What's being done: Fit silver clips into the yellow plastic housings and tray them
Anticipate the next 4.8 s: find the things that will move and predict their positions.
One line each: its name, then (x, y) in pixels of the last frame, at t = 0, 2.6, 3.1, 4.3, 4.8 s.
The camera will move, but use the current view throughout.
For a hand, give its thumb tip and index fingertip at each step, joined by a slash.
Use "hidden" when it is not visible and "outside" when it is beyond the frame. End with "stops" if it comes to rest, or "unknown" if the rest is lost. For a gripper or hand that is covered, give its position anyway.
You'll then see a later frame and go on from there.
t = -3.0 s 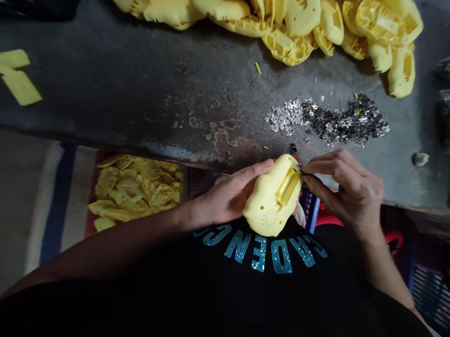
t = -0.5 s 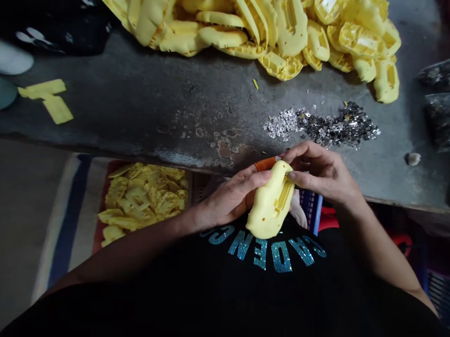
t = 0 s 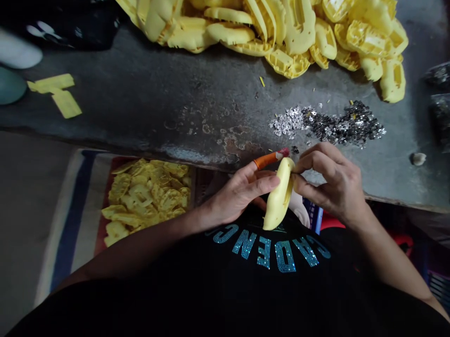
yellow plastic housing: (278, 194) (265, 196) (256, 156) (280, 180) (283, 184)
small silver clip: hidden hidden (307, 140) (292, 169) hidden
left hand: (281, 176)/(286, 158) (260, 227)/(275, 160) (243, 134)/(270, 140) (276, 156)/(300, 163) (285, 189)/(292, 164)
right hand: (290, 174)/(298, 176) (275, 189)/(274, 179) (308, 146)/(307, 147) (299, 178)/(284, 176) (290, 182)/(292, 148)

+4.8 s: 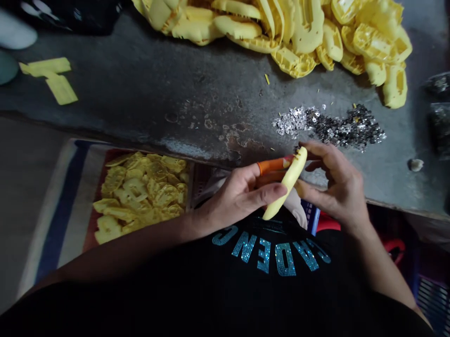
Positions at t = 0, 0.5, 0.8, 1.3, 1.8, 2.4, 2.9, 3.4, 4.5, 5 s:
yellow plastic housing: (285, 183) (279, 181) (246, 149) (257, 156) (269, 158) (284, 173) (285, 187) (282, 183) (250, 184) (166, 189)
small silver clip: hidden hidden hidden hidden (309, 160) (314, 188) (297, 168) (290, 171) hidden hidden
left hand: (289, 188)/(295, 165) (273, 184)/(276, 166) (231, 139)/(251, 129) (245, 148)/(261, 140) (266, 148)/(270, 146) (283, 160)/(289, 160) (280, 163)/(302, 174) (275, 166)/(293, 161) (244, 187)/(257, 174) (165, 199)/(163, 183)
right hand: (292, 182)/(296, 148) (293, 177)/(300, 143) (299, 138)/(292, 140) (322, 170)/(312, 164) (313, 164)/(306, 162) (316, 190)/(314, 191) (301, 171)/(296, 172) (298, 168)/(301, 174) (261, 174)/(256, 143) (278, 104)/(269, 90)

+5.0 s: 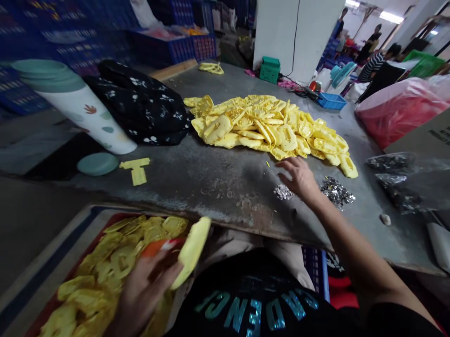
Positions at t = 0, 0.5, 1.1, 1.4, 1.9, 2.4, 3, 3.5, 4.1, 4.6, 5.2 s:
yellow plastic housing: (283, 154) (286, 163) (275, 220) (278, 229) (289, 232) (293, 234) (293, 244) (294, 248) (293, 243) (294, 246) (298, 253)
small silver clip: hidden hidden hidden (334, 206) (328, 214) (327, 216) (310, 229) (310, 230) (308, 225) hidden hidden
left hand: (191, 261)/(188, 246) (226, 219)/(230, 202) (268, 201)/(283, 199) (273, 205)/(285, 208) (282, 210)/(297, 213) (290, 214)/(303, 222) (295, 219)/(307, 223) (294, 220)/(312, 227) (288, 221)/(306, 230) (297, 227)/(302, 221) (297, 245)/(305, 244)
right hand: (277, 179)/(271, 171) (293, 169)/(292, 168) (341, 215)/(337, 214) (334, 210)/(331, 208) (332, 217)/(327, 214) (329, 220)/(328, 220) (314, 234)/(307, 228) (314, 235)/(307, 231) (314, 232)/(308, 227) (308, 234)/(305, 223) (306, 239)/(307, 231)

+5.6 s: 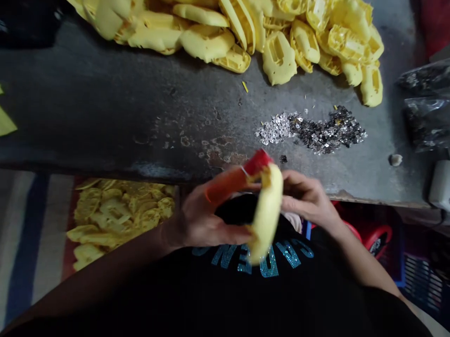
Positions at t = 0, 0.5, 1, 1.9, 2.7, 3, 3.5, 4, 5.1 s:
yellow plastic housing: (265, 213) (243, 168) (252, 169) (270, 197) (267, 196) (269, 196) (276, 196) (229, 162) (247, 178)
small silver clip: hidden hidden (289, 156) (283, 184) (279, 186) hidden hidden hidden hidden
right hand: (273, 189)/(269, 183) (297, 164)/(288, 161) (291, 162)/(293, 160) (288, 190)/(277, 192) (291, 191)/(277, 191) (283, 193)/(280, 167) (281, 192)/(288, 162) (279, 144)/(278, 143) (297, 183)/(293, 184)

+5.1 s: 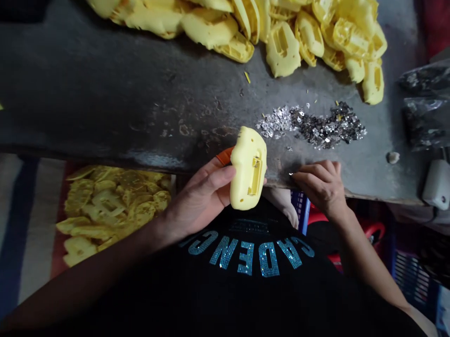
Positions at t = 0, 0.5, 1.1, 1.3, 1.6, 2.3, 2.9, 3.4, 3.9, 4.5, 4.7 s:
yellow plastic housing: (248, 168) (260, 177) (271, 196) (269, 198) (266, 195) (258, 192) (233, 197) (167, 191) hidden hidden hidden
yellow plastic housing: (209, 27) (209, 27) (209, 27) (209, 27) (209, 27) (209, 27) (209, 27) (209, 27) (205, 37) (213, 177) (237, 174)
small silver clip: (290, 174) (292, 185) (296, 189) (280, 183) (276, 177) (272, 173) hidden hidden hidden hidden hidden
left hand: (236, 165)/(252, 151) (254, 175)/(263, 161) (264, 180)/(285, 176) (263, 179)/(285, 174) (258, 176)/(282, 173) (244, 177)/(277, 173) (225, 208)/(241, 173) (161, 199)/(181, 192) (82, 226)/(53, 207) (202, 148)/(232, 149) (229, 156)/(245, 142)
right hand: (297, 178)/(293, 178) (294, 182)/(293, 184) (296, 189)/(298, 188) (282, 187)/(284, 185) (278, 178)/(282, 177) (281, 174)/(280, 177) (243, 188)/(234, 162) (170, 183)/(141, 153) (217, 55)/(216, 47) (246, 200)/(238, 181) (322, 156)/(318, 157)

